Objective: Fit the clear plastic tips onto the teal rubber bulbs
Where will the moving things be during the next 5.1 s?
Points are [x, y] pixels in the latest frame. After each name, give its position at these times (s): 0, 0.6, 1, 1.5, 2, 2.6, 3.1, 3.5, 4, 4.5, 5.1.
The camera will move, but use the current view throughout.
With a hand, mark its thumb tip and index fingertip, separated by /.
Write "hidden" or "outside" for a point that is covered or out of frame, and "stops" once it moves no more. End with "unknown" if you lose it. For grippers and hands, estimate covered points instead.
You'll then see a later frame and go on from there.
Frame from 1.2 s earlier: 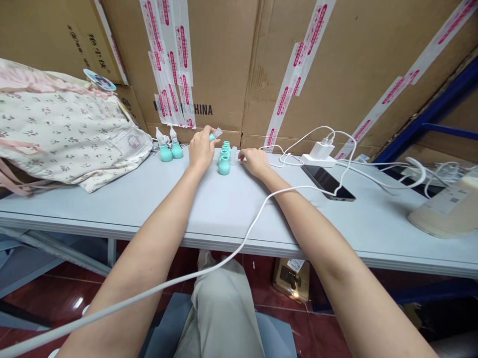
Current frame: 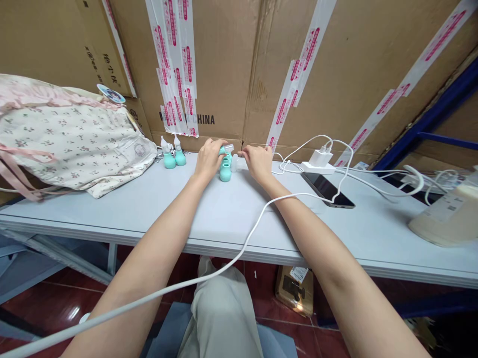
teal rubber bulb: [222, 150] [228, 151] [224, 145] [201, 144] [206, 155] [217, 156] stops
clear plastic tip: [229, 148] [237, 147] [232, 141] [237, 164] [238, 162] hidden hidden hidden hidden hidden hidden
left hand: [224, 153]/[228, 145] [231, 155]/[226, 151] [224, 146]/[218, 149] [205, 146]/[200, 140] [208, 152]/[203, 148] [217, 156]/[215, 153] [212, 152]/[213, 149] [209, 153]/[212, 150] [211, 154]/[213, 152] [209, 153]/[214, 151] [209, 153]/[211, 145]
right hand: [241, 151]/[242, 154] [233, 150]/[233, 144] [235, 141]/[230, 136] [238, 170]/[232, 159] [236, 166]/[235, 158] [312, 186]/[328, 183] [312, 185]/[328, 180] [310, 190]/[326, 176] [304, 185]/[320, 175] [320, 174]/[319, 174] [327, 177]/[318, 185]

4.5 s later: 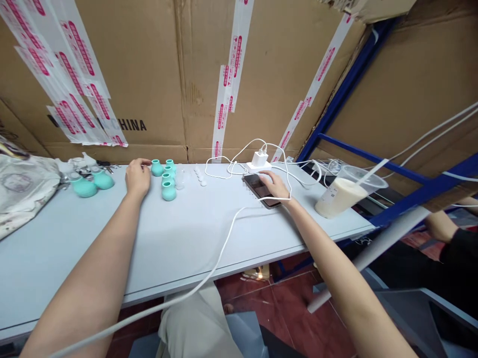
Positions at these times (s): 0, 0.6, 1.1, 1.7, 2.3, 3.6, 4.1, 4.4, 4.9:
teal rubber bulb: [85, 187] [85, 187] [85, 187] [85, 187] [85, 187] [85, 187] [81, 185] [78, 184] [128, 162]
left hand: [146, 167]/[152, 163] [145, 168]/[146, 157] [147, 169]/[148, 156] [152, 164]/[151, 163] [144, 165]/[142, 159] [100, 156]/[80, 139] [84, 173]/[45, 173] [82, 179]/[72, 179] [136, 157]/[129, 148]
right hand: [259, 178]/[259, 175] [264, 180]/[258, 187] [264, 181]/[260, 187] [255, 173]/[249, 175] [256, 180]/[262, 172] [254, 189]/[265, 176] [252, 191]/[264, 174] [254, 191]/[265, 181] [246, 179]/[252, 166]

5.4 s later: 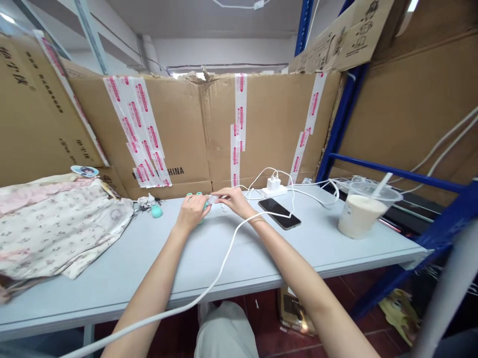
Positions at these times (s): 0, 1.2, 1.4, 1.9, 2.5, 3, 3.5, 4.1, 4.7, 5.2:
left hand: [209, 205]/[210, 201] [218, 201]/[216, 197] stops
right hand: [213, 200]/[209, 197] [219, 198]/[221, 198] [217, 201]/[218, 201] [216, 202]/[214, 203] [215, 202]/[212, 202] [217, 202]/[215, 203] [215, 204]/[210, 201] [215, 203]/[215, 204] [216, 203]/[216, 205] [215, 202]/[214, 201]

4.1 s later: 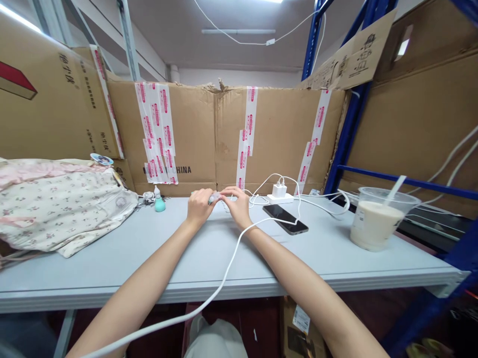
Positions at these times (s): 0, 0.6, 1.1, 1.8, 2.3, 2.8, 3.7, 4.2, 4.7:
teal rubber bulb: [209, 201] [210, 201] [210, 200] [177, 192] [179, 194] [182, 193] [186, 193] stops
left hand: [221, 196]/[214, 198] [220, 196]/[214, 198] [220, 196]/[214, 197] [184, 187]/[178, 186] [187, 189]/[183, 190] [190, 190]/[185, 190] [194, 190]/[188, 190] stops
right hand: [220, 194]/[220, 196] [220, 195]/[220, 197] [220, 194]/[219, 193] [220, 205]/[220, 204] [217, 199]/[215, 199] [221, 199]/[220, 200] stops

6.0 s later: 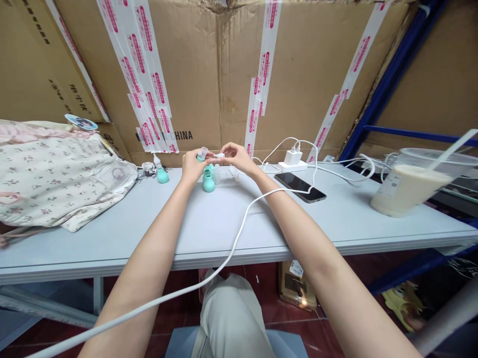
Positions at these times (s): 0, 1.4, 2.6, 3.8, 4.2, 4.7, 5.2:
teal rubber bulb: [200, 157] [187, 162] [191, 164] [205, 162] [206, 163] [206, 163] hidden
left hand: [216, 158]/[213, 155] [201, 158]/[198, 161] [203, 161]/[202, 164] [209, 161]/[207, 161] stops
right hand: [216, 160]/[220, 154] [227, 167]/[227, 163] [241, 182]/[239, 178] [213, 157]/[210, 160] [215, 156]/[213, 159] [214, 151]/[213, 149] [216, 159]/[212, 162]

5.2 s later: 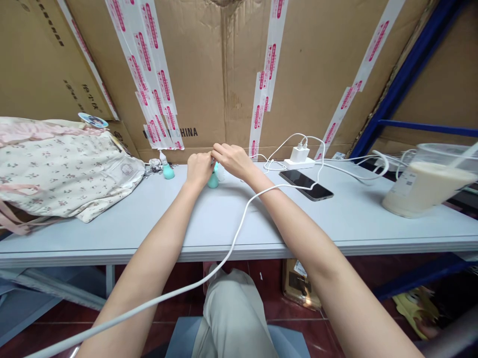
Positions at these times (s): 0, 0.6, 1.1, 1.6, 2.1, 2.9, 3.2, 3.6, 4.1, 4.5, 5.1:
teal rubber bulb: hidden hidden hidden hidden hidden [211, 159] [203, 157] [201, 157] [203, 158] [205, 159] [210, 153]
left hand: [212, 159]/[211, 161] [213, 159]/[211, 160] [214, 160]/[212, 162] [213, 161]/[211, 160] [212, 161]/[210, 160] [212, 157]/[211, 156] [205, 155]/[204, 155] [204, 155]/[202, 154] [207, 156]/[205, 155] [208, 157]/[206, 156] [213, 157]/[211, 147]
right hand: [219, 156]/[216, 159] [218, 156]/[216, 158] [219, 156]/[218, 159] [214, 153]/[216, 156] [220, 157]/[216, 159] [212, 143]/[214, 150] [226, 137]/[227, 141] [233, 172]/[230, 173] [228, 173]/[227, 175] [228, 168]/[228, 169] [217, 150]/[217, 152]

